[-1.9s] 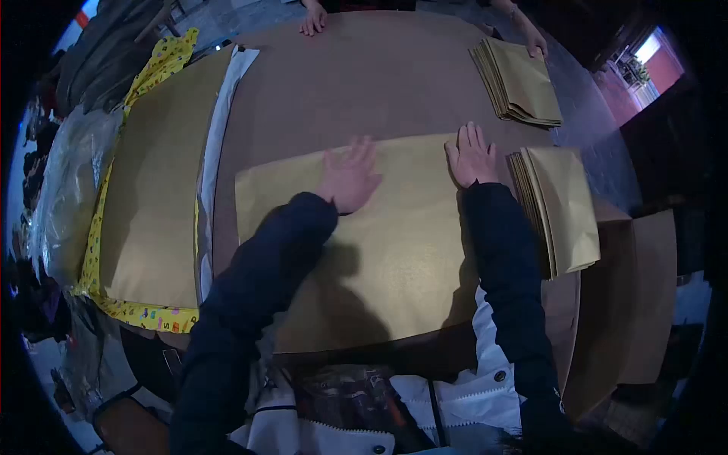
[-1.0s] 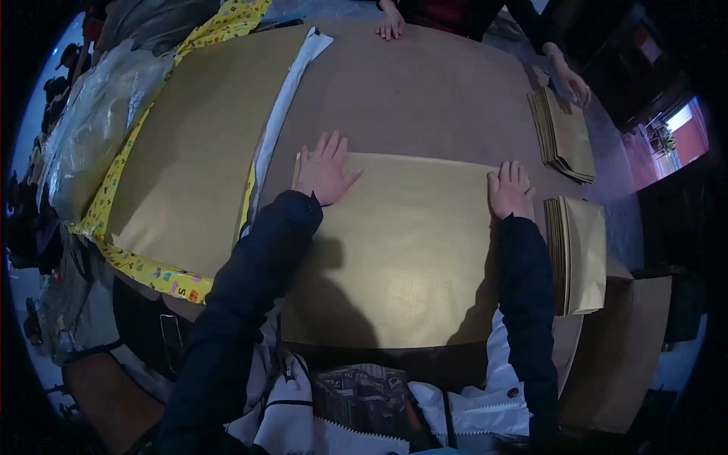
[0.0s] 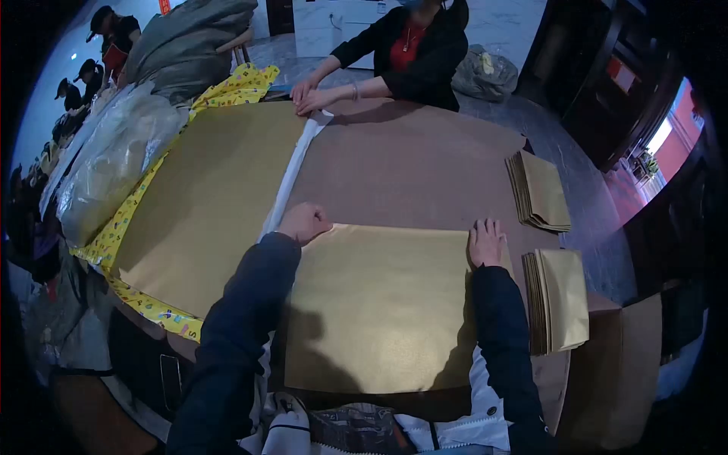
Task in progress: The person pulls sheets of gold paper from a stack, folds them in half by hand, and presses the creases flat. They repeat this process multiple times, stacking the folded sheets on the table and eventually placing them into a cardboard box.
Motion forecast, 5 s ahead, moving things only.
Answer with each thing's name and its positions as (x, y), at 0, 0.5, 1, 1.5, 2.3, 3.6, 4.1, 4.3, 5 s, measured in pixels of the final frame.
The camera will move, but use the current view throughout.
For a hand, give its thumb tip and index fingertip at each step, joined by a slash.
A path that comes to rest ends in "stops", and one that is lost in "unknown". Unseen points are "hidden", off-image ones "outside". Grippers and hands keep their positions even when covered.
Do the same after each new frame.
gold paper sheet: (384, 305) (383, 315) (424, 239) (371, 326) (360, 352) (380, 305) (377, 303) (375, 304) (359, 303)
left hand: (329, 228)/(319, 225) (356, 224)/(350, 197) (336, 200)/(336, 188) (278, 356)/(276, 358) (273, 420)/(275, 418) (337, 247)/(333, 241) (336, 245)/(336, 238) (335, 245)/(335, 239) (311, 225)/(311, 222)
right hand: (472, 231)/(479, 222) (373, 225)/(378, 217) (508, 147)/(503, 134) (501, 352)/(505, 350) (440, 375)/(432, 364) (456, 343)/(458, 338) (448, 344)/(455, 339) (446, 316)/(451, 296) (418, 269)/(421, 251)

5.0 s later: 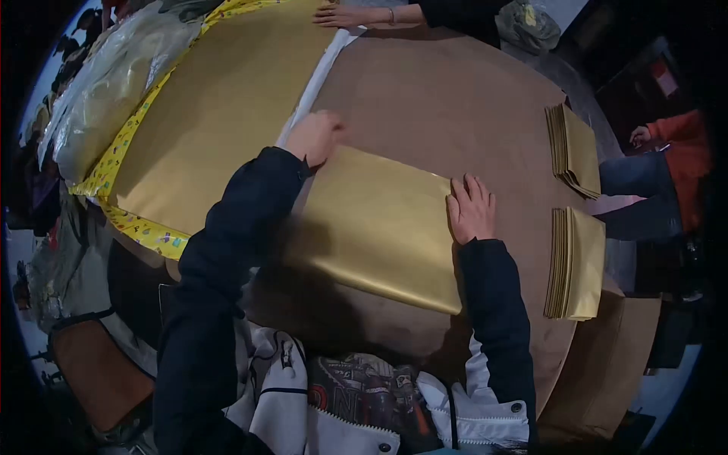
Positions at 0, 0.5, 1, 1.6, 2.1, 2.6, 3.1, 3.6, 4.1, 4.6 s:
gold paper sheet: (384, 227) (395, 229) (408, 233) (402, 235) (401, 272) (419, 279) (417, 279) (412, 279) stops
left hand: (340, 134)/(340, 131) (377, 225)/(378, 191) (397, 205)/(396, 163) (393, 183)/(384, 161) (392, 213)/(383, 202) (385, 213)/(373, 203) (378, 214)/(369, 197) (371, 199)/(366, 193) (347, 198)/(343, 187) (361, 196)/(367, 180)
right hand: (452, 199)/(457, 180) (446, 202)/(449, 184) (481, 205)/(495, 195) (487, 202)/(495, 203) (491, 239)/(503, 235) (509, 267)/(514, 263) (507, 267)/(507, 271) (515, 270)/(514, 273) (525, 269)/(524, 270) (516, 264)/(517, 264)

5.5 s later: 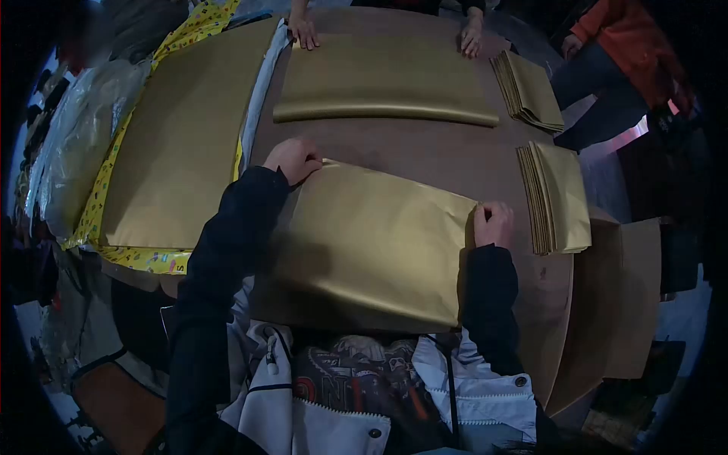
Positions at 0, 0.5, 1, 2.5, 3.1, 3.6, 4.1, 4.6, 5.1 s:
left hand: (317, 163)/(313, 162) (318, 161)/(316, 156) (317, 162)/(311, 161) (398, 276)/(389, 237) (372, 319)/(363, 278) (428, 349)/(449, 318) (318, 328)/(303, 280) (318, 328)/(303, 281) (394, 320)/(401, 302)
right hand: (481, 206)/(485, 210) (481, 207)/(485, 210) (481, 206)/(483, 209) (400, 223)/(404, 193) (399, 223)/(403, 192) unknown

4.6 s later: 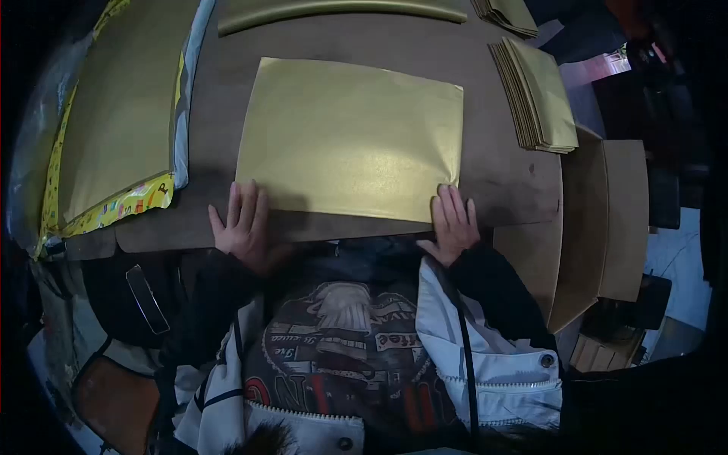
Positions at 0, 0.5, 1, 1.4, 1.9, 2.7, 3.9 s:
gold paper sheet: (354, 139) (349, 139) (352, 120) (399, 28) outside (364, 193) (354, 141)
left hand: (284, 247)/(258, 191) (372, 222)/(377, 198) (387, 183)/(394, 167) outside outside (283, 252)/(298, 171) (284, 199)/(265, 153)
right hand: (419, 242)/(432, 198) (451, 225)/(446, 209) (469, 196)/(471, 181) (556, 78)/(529, 37) (533, 28)/(525, 2) (436, 225)/(418, 210) (431, 153)/(444, 173)

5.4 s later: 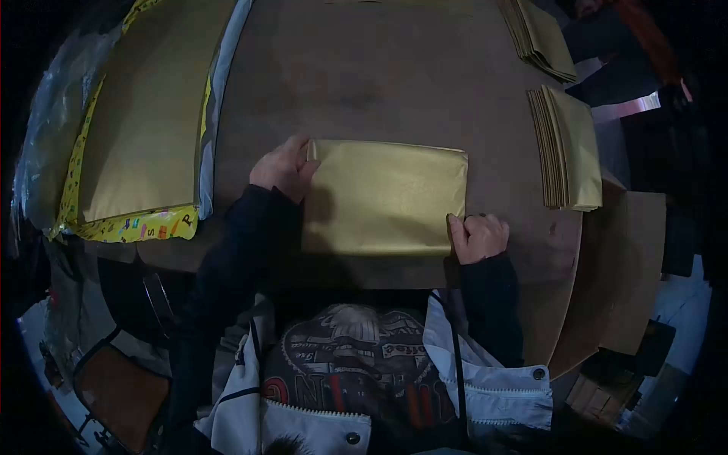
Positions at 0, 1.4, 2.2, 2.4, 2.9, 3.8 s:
left hand: (314, 164)/(306, 141) (346, 210)/(343, 163) (321, 247)/(323, 206) (318, 245)/(324, 206) (322, 258)/(335, 229) (313, 250)/(318, 226)
right hand: (453, 220)/(466, 236) (423, 192)/(448, 155) (333, 269)/(340, 212) (346, 277)/(352, 226) (425, 276)/(447, 231) (403, 250)/(395, 220)

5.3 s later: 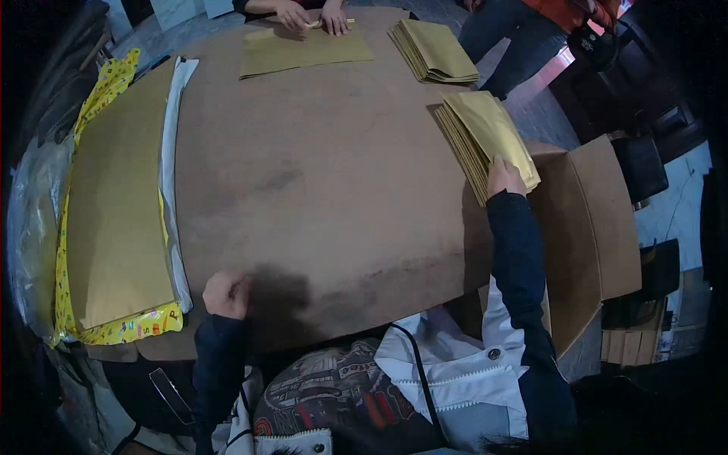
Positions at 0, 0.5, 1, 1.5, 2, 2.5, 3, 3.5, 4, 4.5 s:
gold paper sheet: (491, 136) (494, 141) (479, 147) stops
gold paper sheet: (119, 199) (119, 199) (119, 199) (125, 225) (124, 223) (124, 227) (126, 229) stops
left hand: (244, 280)/(243, 279) (228, 293)/(223, 287) (161, 295)/(148, 281) (152, 287)/(147, 286) (147, 288)/(144, 288) (153, 286)/(150, 284) (149, 284)/(145, 283) (159, 293)/(149, 286) (147, 287)/(143, 281) (149, 288)/(145, 280)
right hand: (493, 166)/(496, 162) (485, 171)/(497, 175) (267, 219)/(257, 199) (170, 263)/(149, 257) (165, 262)/(155, 259) (164, 254)/(152, 252) (159, 262)/(154, 257) (154, 262)/(156, 254) (163, 258)/(156, 250) (165, 273)/(149, 251)

